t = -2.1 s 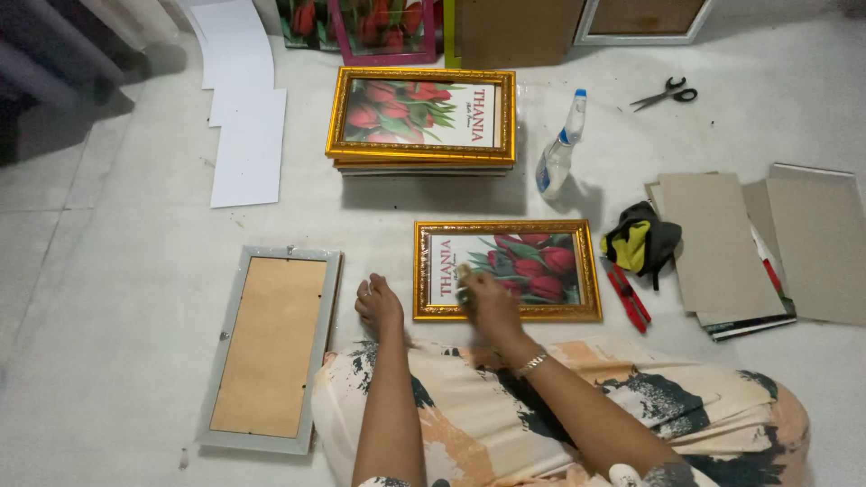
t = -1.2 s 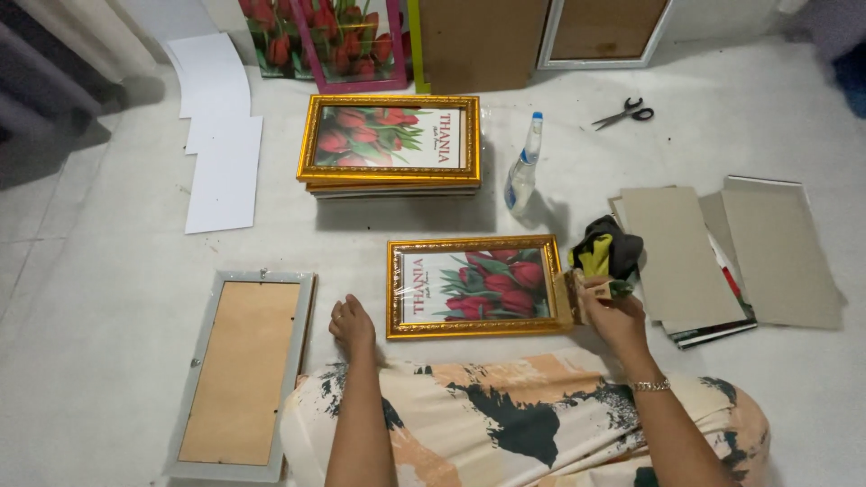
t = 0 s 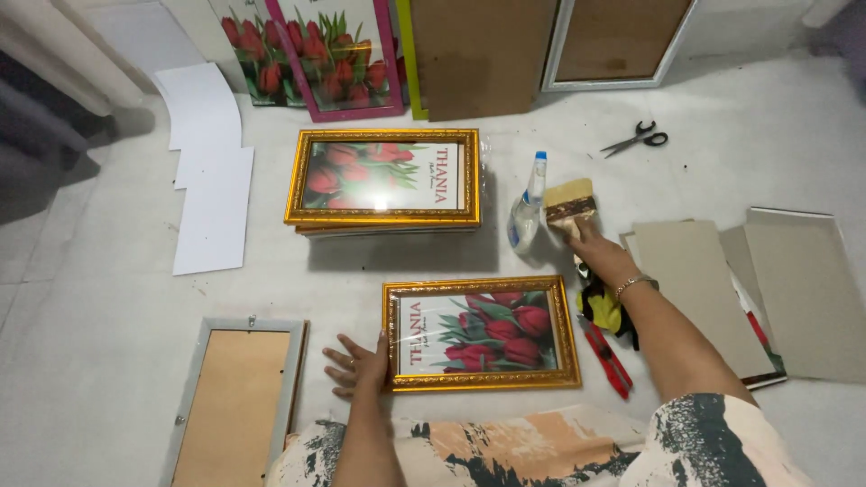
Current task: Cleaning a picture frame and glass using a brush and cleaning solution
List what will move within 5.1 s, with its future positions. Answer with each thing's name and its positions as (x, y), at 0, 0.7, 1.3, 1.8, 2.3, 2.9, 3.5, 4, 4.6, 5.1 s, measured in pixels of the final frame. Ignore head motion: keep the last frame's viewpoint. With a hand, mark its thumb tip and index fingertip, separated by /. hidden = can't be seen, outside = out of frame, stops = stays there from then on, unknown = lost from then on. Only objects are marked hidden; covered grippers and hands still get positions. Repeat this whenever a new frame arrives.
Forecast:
clear spray bottle with blue nozzle: (528, 211) (527, 222) (619, 351) (567, 370) (547, 363) (583, 268) (534, 208) stops
dark grey and yellow cloth: (606, 306) (606, 306) (606, 306) (606, 306) (606, 306) (606, 306) (606, 306) (622, 293) (502, 373) (391, 353)
right hand: (586, 253)/(566, 235) (511, 200)/(534, 179) (568, 330)/(593, 324) (520, 355)/(542, 347) (495, 351)/(517, 348) (570, 248)/(594, 216) (579, 223)/(589, 191) (637, 295)/(644, 276) (485, 400)/(488, 347) (407, 381)/(385, 345)

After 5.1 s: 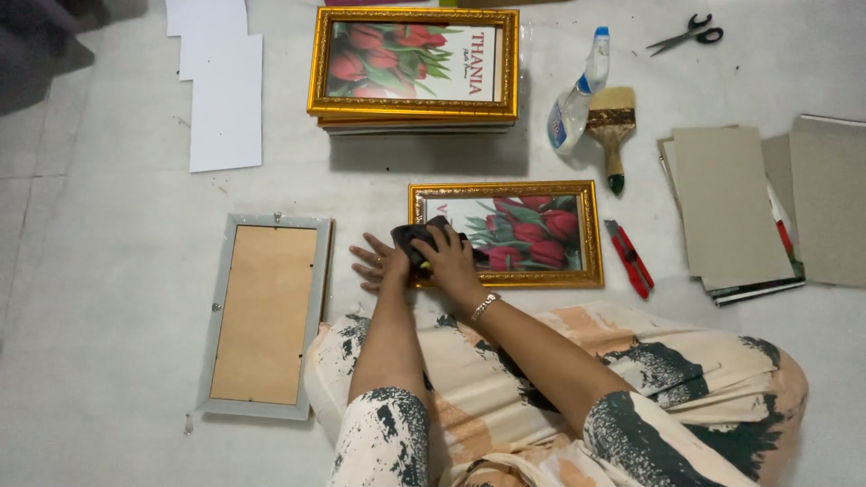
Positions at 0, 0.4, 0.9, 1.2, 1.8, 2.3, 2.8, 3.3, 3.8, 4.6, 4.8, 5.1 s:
dark grey and yellow cloth: (426, 243) (575, 231) (432, 249) (456, 219) (489, 214) (449, 194) (572, 190) (424, 210) (587, 201) (458, 240) (560, 224) (541, 226)
right hand: (435, 278)/(414, 243) (579, 254)/(566, 222) (441, 281)/(424, 249) (457, 241)/(448, 212) (482, 245)/(481, 207) (450, 215)/(437, 190) (564, 209)/(569, 181) (427, 240)/(409, 210) (577, 224)/(584, 188) (476, 269)/(452, 236) (568, 252)/(557, 218) (534, 254)/(530, 217)

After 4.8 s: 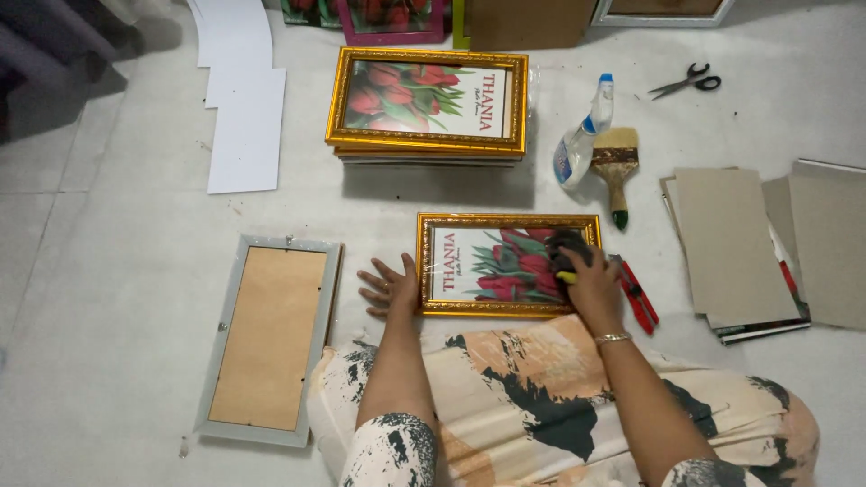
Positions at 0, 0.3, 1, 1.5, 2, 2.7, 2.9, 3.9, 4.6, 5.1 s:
dark grey and yellow cloth: (568, 253) (548, 256) (556, 288) (460, 288) (525, 275) (438, 263) (499, 248) (454, 250) (489, 232) (500, 253)
right hand: (574, 284)/(563, 250) (540, 285)/(536, 249) (567, 304)/(556, 291) (473, 310)/(459, 290) (544, 288)/(524, 273) (452, 287)/(436, 256) (503, 268)/(492, 238) (458, 277)/(444, 246) (474, 255)/(485, 221) (503, 277)/(492, 249)

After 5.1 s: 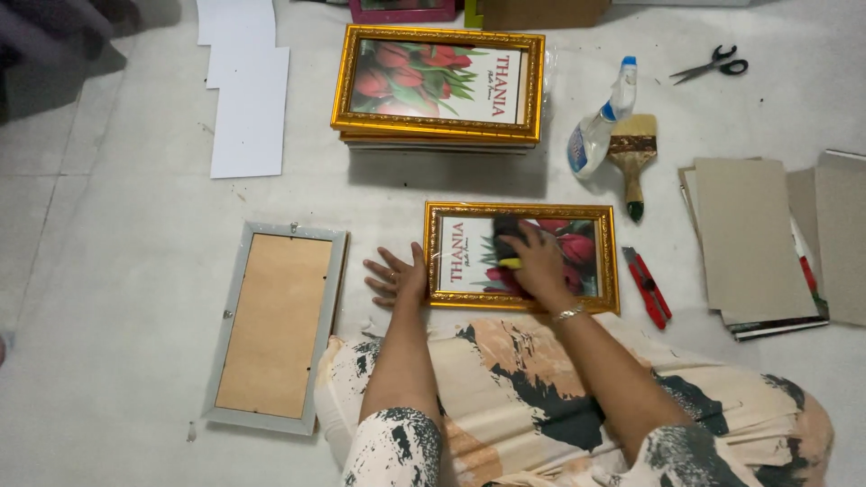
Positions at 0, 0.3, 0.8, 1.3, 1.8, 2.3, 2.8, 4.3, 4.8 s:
dark grey and yellow cloth: (511, 241) (593, 238) (435, 249) (596, 252) (438, 268) (591, 279) (446, 281) (546, 248) (519, 246)
right hand: (514, 266)/(504, 237) (583, 264)/(590, 234) (450, 277)/(428, 252) (590, 283)/(591, 251) (455, 294)/(435, 254) (602, 295)/(591, 270) (455, 303)/(442, 275) (551, 275)/(544, 234) (506, 266)/(520, 233)

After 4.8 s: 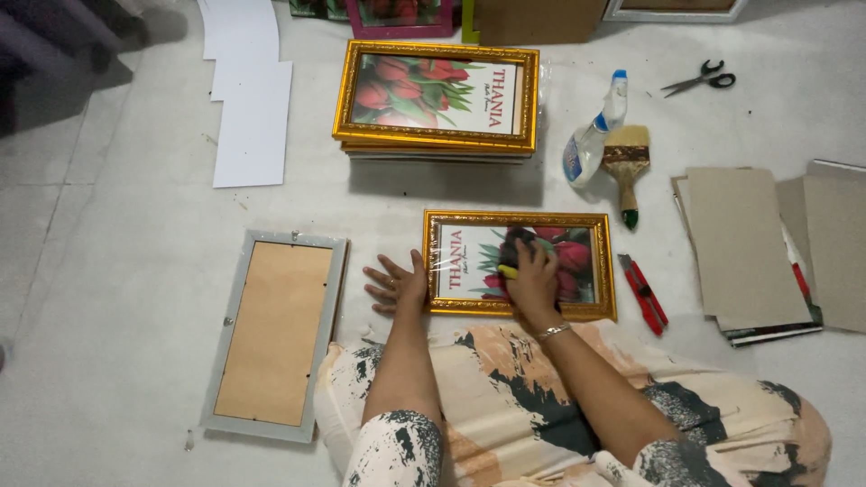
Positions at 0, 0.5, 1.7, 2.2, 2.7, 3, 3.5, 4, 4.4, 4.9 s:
dark grey and yellow cloth: (517, 252) (463, 249) (432, 228) (580, 231) (503, 232) (440, 246) (566, 254) (491, 247) (469, 286) (568, 270)
right hand: (504, 272)/(518, 239) (468, 274)/(456, 242) (432, 251)/(421, 223) (587, 254)/(574, 225) (492, 259)/(502, 221) (447, 272)/(429, 239) (567, 278)/(556, 246) (486, 273)/(482, 236) (472, 312)/(465, 289) (568, 292)/(561, 268)

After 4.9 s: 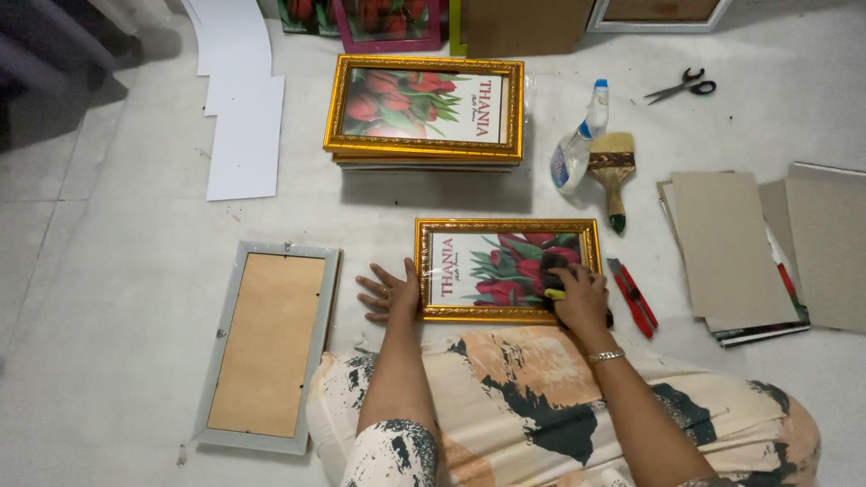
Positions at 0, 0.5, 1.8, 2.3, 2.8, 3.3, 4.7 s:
dark grey and yellow cloth: (558, 275) (429, 292) (439, 303) (580, 301) (433, 284) (530, 261) (590, 242)
right hand: (558, 297)/(550, 273) (440, 315)/(423, 289) (452, 324)/(439, 305) (587, 306)/(570, 293) (449, 306)/(431, 277) (537, 282)/(522, 250) (585, 255)/(594, 228)

